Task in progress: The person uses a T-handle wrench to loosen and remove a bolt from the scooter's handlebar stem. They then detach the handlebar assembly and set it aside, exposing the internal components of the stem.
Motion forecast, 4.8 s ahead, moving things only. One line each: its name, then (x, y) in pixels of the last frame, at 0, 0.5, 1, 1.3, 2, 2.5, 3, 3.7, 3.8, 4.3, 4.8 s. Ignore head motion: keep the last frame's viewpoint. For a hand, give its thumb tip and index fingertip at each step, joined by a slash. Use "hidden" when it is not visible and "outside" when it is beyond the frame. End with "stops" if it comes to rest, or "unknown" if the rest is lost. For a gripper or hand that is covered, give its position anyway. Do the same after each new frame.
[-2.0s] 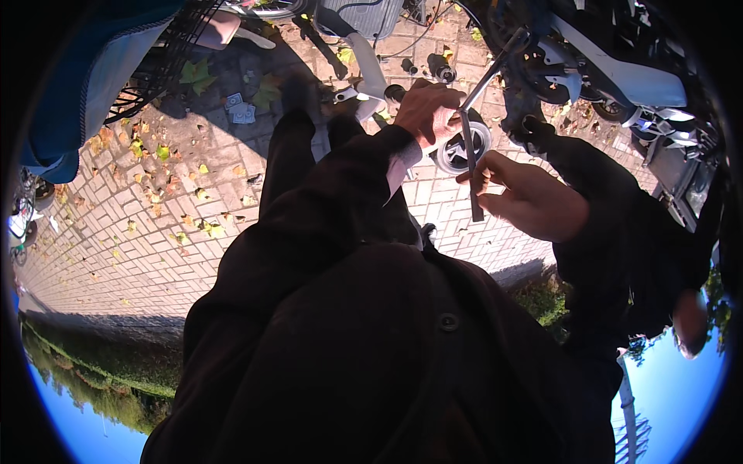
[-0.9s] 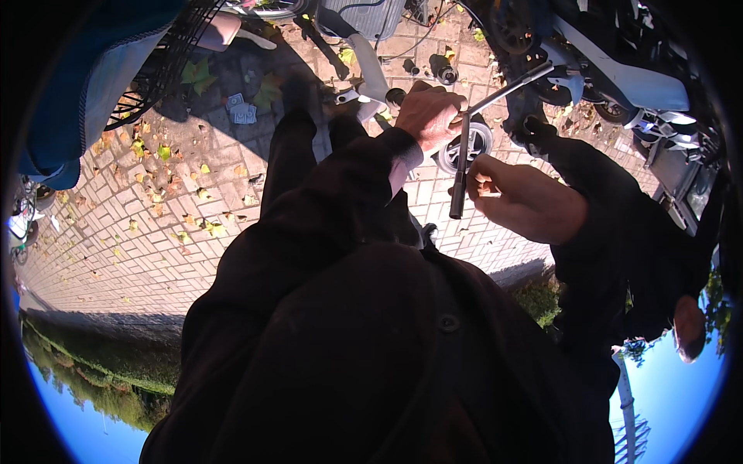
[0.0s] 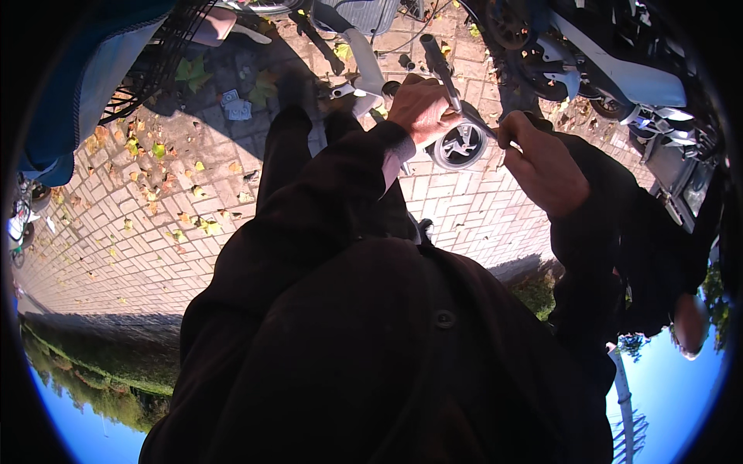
Y-shaped metal socket wrench: (457, 103) (465, 111) (468, 110) (465, 122) (465, 106) (463, 111) (464, 111) (466, 115) (465, 112) (472, 123) (491, 139)
left hand: (451, 114)/(446, 112) (462, 123)/(454, 111) (481, 115)/(468, 111) (473, 113)/(471, 122) (502, 110)/(484, 102) (478, 88)/(490, 88) (422, 102)/(429, 84) (428, 112)/(428, 92) (429, 110)/(426, 93) (430, 104)/(422, 98) (419, 109)/(422, 90)
right hand: (508, 150)/(502, 139) (465, 166)/(452, 140) (489, 110)/(463, 85) (509, 122)/(506, 105) (482, 189)/(495, 141) (462, 167)/(440, 127) (461, 129)/(467, 115) (447, 116)/(442, 107) (442, 116)/(443, 114) (452, 100)/(433, 107) (480, 140)/(479, 130)

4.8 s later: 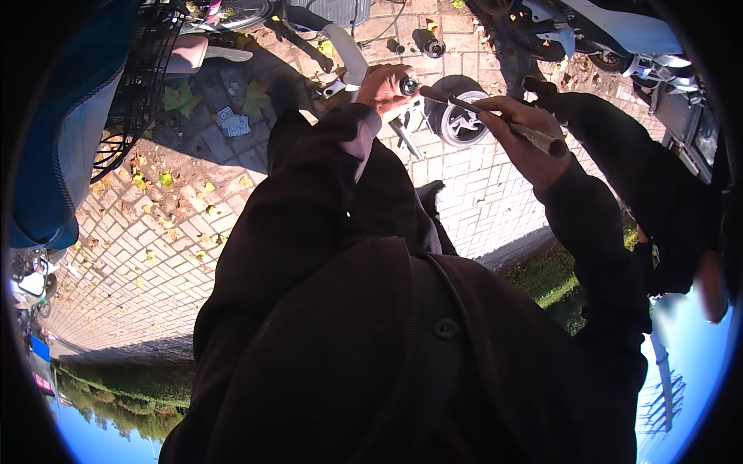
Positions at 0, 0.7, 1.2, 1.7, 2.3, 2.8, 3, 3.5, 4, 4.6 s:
Y-shaped metal socket wrench: (493, 116) (483, 110) (472, 108) (468, 109) (467, 110) (468, 89) (459, 96) (466, 89) (467, 99) (468, 107)
left hand: (414, 93)/(413, 74) (420, 92)/(405, 81) (420, 92)/(407, 83) (410, 88)/(401, 80) (419, 93)/(406, 79) (421, 95)/(412, 77) (414, 95)/(406, 66) (352, 107)/(332, 79) (351, 95)/(336, 81) (348, 95)/(338, 85)
right hand: (481, 119)/(479, 108) (464, 106)/(463, 100) (465, 112)/(454, 97) (464, 109)/(451, 98) (458, 100)/(444, 89) (453, 89)/(440, 75) (449, 96)/(434, 82) (443, 87)/(436, 81) (439, 98)/(431, 87) (445, 84)/(423, 90)

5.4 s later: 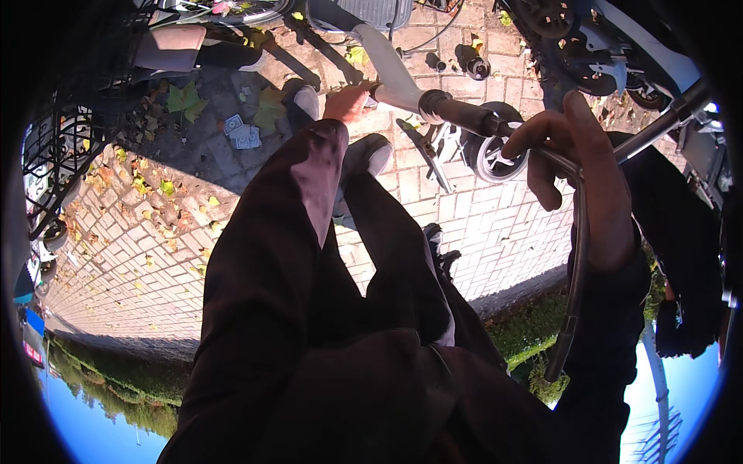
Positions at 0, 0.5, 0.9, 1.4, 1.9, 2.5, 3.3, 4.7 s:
Y-shaped metal socket wrench: (579, 173) (586, 178) (587, 175) (575, 137) (535, 125) (522, 102) (513, 104) (594, 43)
left hand: (370, 110)/(368, 86) (379, 105)/(367, 85) (377, 101)/(361, 91) (381, 92)/(365, 79) (376, 85)/(353, 71) (474, 147)/(517, 81) (505, 85)/(479, 84) (504, 85)/(476, 87)
right hand: (583, 102)/(517, 161) (628, 162)/(654, 124) (533, 216)/(602, 146) (594, 111)/(597, 126) (576, 106)/(614, 121) (574, 88)/(603, 91) (599, 103)/(603, 108) (522, 285)/(565, 274)

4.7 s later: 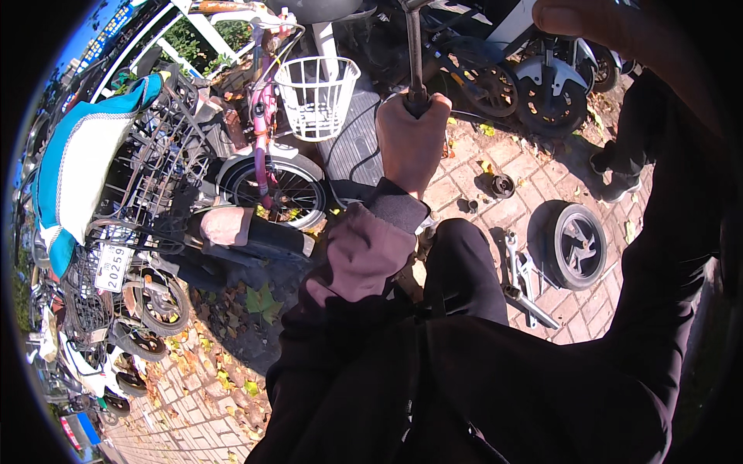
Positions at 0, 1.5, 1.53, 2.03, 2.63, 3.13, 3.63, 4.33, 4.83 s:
Y-shaped metal socket wrench: (412, 9) (430, 20) (425, 13) outside (431, 9) (424, 8) (422, 32) (435, 11) (404, 17)
left hand: (439, 99)/(432, 122) (424, 84)/(416, 127) (419, 87)/(417, 124) (416, 80)/(418, 96) (440, 72)/(440, 88) (451, 79)/(439, 92) (451, 73)/(431, 94) (439, 73)/(439, 90) (425, 81)/(432, 91)
right hand: (464, 40)/outside (447, 19)/(447, 13) (444, 24)/(446, 20) (450, 49)/(450, 38) (457, 23)/outside (417, 25)/(456, 0) (379, 9)/(440, 1) (464, 29)/outside (446, 53)/(433, 24)

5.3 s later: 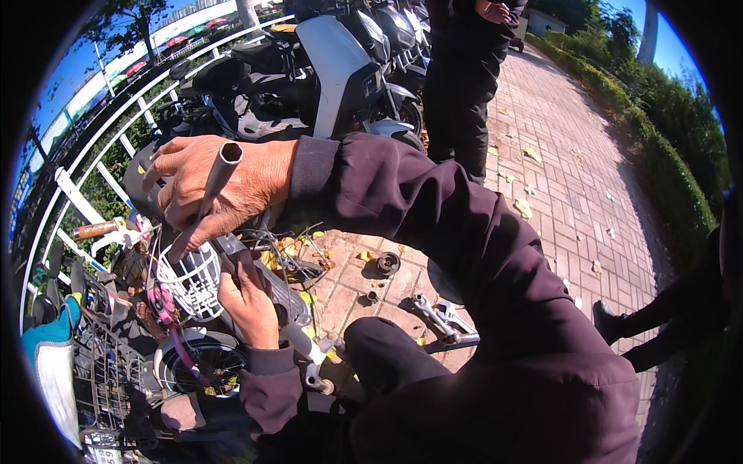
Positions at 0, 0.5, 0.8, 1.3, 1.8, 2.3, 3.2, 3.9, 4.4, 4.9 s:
Y-shaped metal socket wrench: (197, 215) (193, 220) (203, 220) (193, 220) (191, 213) (218, 240) (224, 242) (233, 239) (203, 215) (265, 221)
left hand: (236, 260)/(248, 262) (231, 257)/(251, 267) (232, 255)/(253, 268) (243, 261)/(237, 254) (250, 251)/(261, 260) (256, 244)/(258, 256) (307, 282)/(297, 280) (310, 286)/(300, 286) (307, 275)/(296, 277) (314, 279)/(307, 287)
right hand: (192, 263)/(182, 227) (193, 247)/(202, 212) (215, 225)/(208, 207) (214, 266)/(216, 252) (193, 235)/(171, 214) (186, 241)/(200, 205) (216, 253)/(237, 254) (214, 232)/(224, 267) (218, 201)/(186, 221) (247, 257)/(261, 261)

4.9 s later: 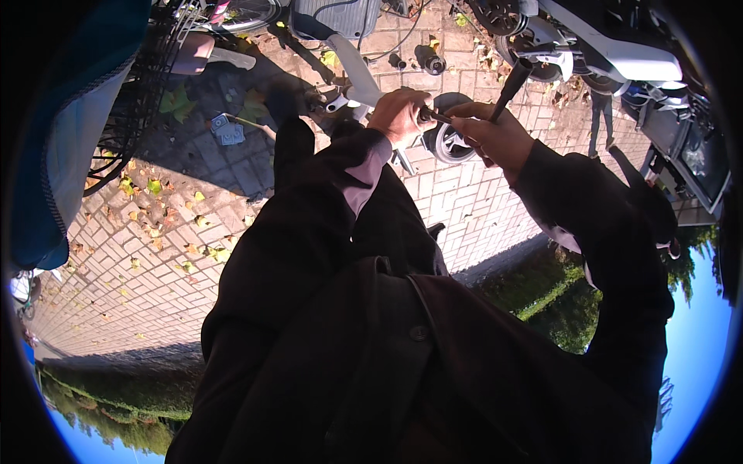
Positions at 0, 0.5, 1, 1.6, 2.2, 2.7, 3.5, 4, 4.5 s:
right hand: (451, 118)/(447, 113) (462, 97)/(440, 122) (483, 143)/(459, 115) (472, 98)/(454, 122) (451, 121)/(455, 118) (466, 109)/(448, 132) (459, 104)/(441, 121) (480, 132)/(454, 101) (446, 116)/(445, 125)

